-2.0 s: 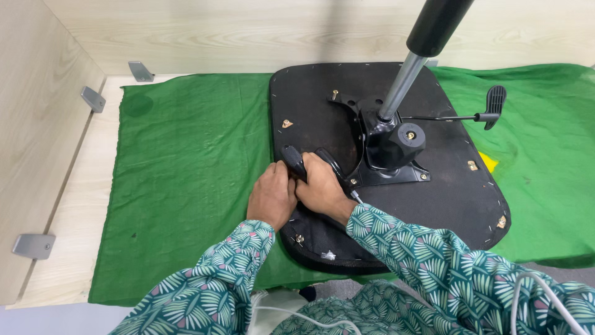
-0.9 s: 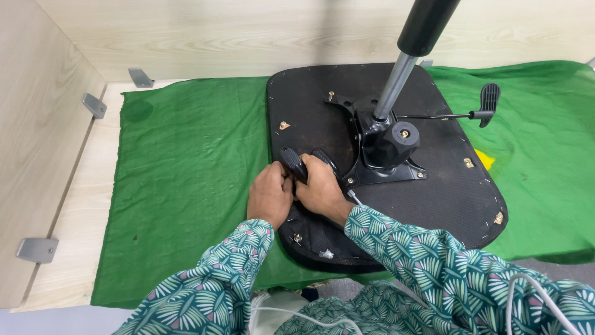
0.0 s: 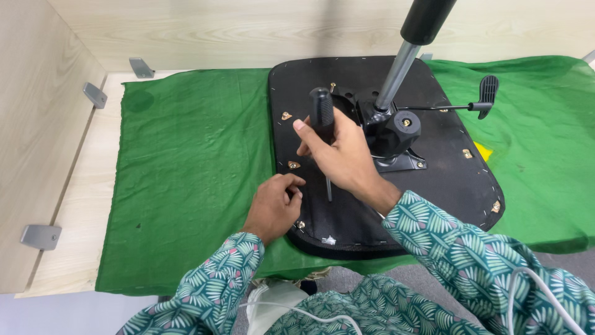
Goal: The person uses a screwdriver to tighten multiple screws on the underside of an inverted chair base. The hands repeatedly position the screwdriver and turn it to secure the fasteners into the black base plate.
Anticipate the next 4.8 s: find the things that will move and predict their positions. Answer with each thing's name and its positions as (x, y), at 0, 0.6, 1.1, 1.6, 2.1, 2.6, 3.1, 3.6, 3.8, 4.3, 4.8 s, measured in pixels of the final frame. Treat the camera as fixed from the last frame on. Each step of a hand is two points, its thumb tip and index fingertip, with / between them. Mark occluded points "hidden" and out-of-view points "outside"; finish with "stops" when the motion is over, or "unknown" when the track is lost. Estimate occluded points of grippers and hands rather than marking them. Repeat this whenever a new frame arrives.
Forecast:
black-handled screwdriver: (324, 141) (323, 185) (314, 194) (313, 196) (314, 193) (310, 193) (320, 191) (347, 150) (336, 141) (312, 132) (295, 133)
left hand: (297, 198)/(301, 185) (305, 233)/(305, 226) (306, 232)/(304, 224) (307, 234)/(303, 223) (309, 235)/(303, 224) (308, 237)/(304, 226) (309, 235)/(303, 226) (313, 225)/(300, 226) (298, 186)/(292, 185) (295, 168)/(293, 165) (293, 169)/(289, 165)
right hand: (297, 122)/(304, 127) (306, 169)/(312, 175) (296, 192)/(308, 190) (291, 202)/(308, 198) (309, 209)/(292, 188) (298, 210)/(305, 193) (307, 207)/(310, 201) (344, 135)/(342, 138) (327, 131)/(330, 132) (298, 126)/(308, 124) (287, 139)/(287, 118)

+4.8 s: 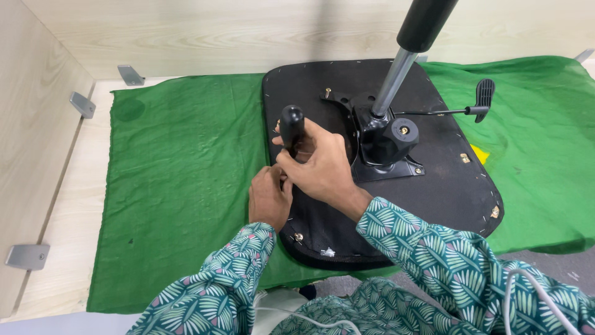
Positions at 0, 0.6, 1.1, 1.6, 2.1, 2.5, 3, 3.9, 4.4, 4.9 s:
black-handled screwdriver: (290, 145) (289, 136) (286, 141) (303, 141) (310, 173) (308, 183) (310, 183) (324, 168) (337, 187) (322, 214)
left hand: (288, 179)/(284, 175) (293, 175)/(287, 175) (292, 176)/(288, 174) (292, 175)/(287, 173) (291, 179)/(295, 172) (292, 179)/(286, 172) (293, 179)/(285, 173) (291, 201)/(291, 182) (305, 244)/(301, 232) (302, 244)/(298, 233)
right hand: (282, 151)/(281, 130) (281, 145)/(282, 124) (272, 152)/(288, 137) (295, 143)/(293, 141) (299, 175)/(300, 173) (300, 185)/(300, 179) (300, 185)/(300, 178) (314, 161)/(312, 167) (321, 177)/(329, 193) (299, 205)/(312, 223)

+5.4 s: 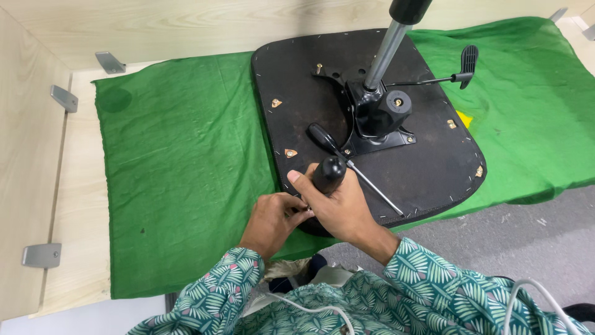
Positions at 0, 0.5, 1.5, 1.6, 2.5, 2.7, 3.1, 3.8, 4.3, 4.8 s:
black-handled screwdriver: (319, 189) (323, 201) (313, 177) (313, 177) (321, 183) (320, 205) (321, 190) (326, 172) (321, 182) (320, 181)
right hand: (292, 176)/(307, 200) (298, 214)/(307, 192) (305, 191)/(303, 183) (302, 188)/(305, 180) (306, 191)/(313, 188) (305, 207)/(309, 201) (310, 198)/(311, 191) (311, 167)/(314, 168) (303, 189)/(308, 186) (303, 190)/(306, 182)

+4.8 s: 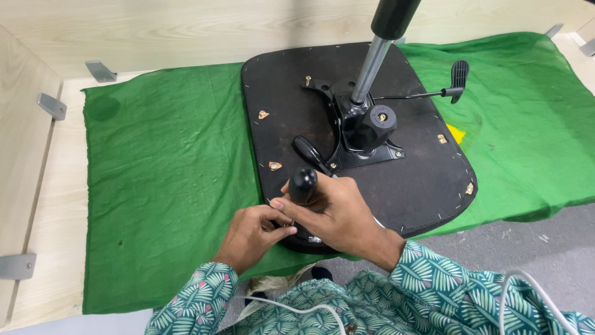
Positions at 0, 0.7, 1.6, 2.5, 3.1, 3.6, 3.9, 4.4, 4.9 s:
black-handled screwdriver: (297, 198) (300, 200) (316, 184) (307, 218) (296, 178) (291, 193) (290, 194) stops
right hand: (280, 206)/(285, 198) (281, 211)/(285, 203) (296, 189)/(304, 188) (289, 222)/(298, 219) (281, 181)/(281, 172) (278, 199)/(279, 177) (276, 202)/(280, 181) (290, 211)/(273, 179) (284, 212)/(281, 191)

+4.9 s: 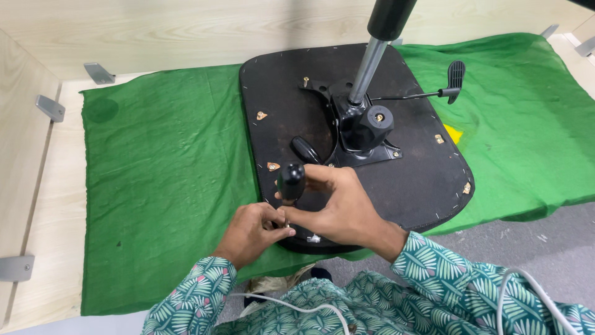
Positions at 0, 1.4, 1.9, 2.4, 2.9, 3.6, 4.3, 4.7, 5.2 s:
black-handled screwdriver: (289, 197) (308, 218) (307, 216) (306, 216) (306, 218) (302, 173) (299, 201) (289, 213) (295, 208)
right hand: (283, 211)/(280, 190) (284, 225)/(297, 219) (282, 226)/(298, 221) (280, 225)/(295, 219) (283, 220)/(297, 213) (289, 179)/(291, 163) (285, 215)/(286, 198) (276, 224)/(281, 213) (282, 220)/(281, 212)

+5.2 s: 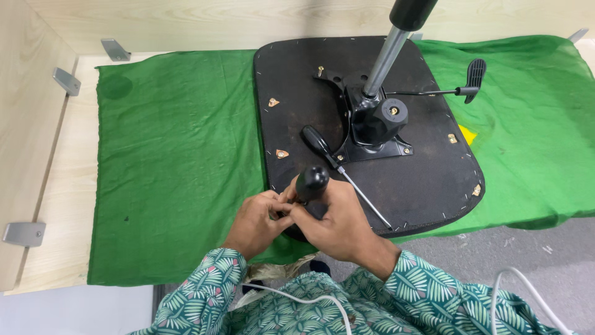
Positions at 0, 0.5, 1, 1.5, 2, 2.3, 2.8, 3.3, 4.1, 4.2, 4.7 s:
black-handled screwdriver: (303, 195) (305, 185) (321, 165) (309, 190) (312, 134) (301, 128) (288, 125) (279, 120) (283, 123) (294, 117) (308, 154)
left hand: (294, 220)/(295, 208) (299, 220)/(294, 210) (299, 220)/(295, 211) (288, 174)/(274, 146) (284, 157)/(281, 151) stops
right hand: (289, 206)/(289, 198) (295, 202)/(295, 180) (305, 174)/(309, 172) (289, 188)/(303, 185) (296, 131)/(303, 134) (284, 128)/(291, 116) (275, 129)/(281, 115) (271, 127)/(274, 108) (277, 129)/(272, 108) (284, 118)/(277, 105) (294, 149)/(297, 149)

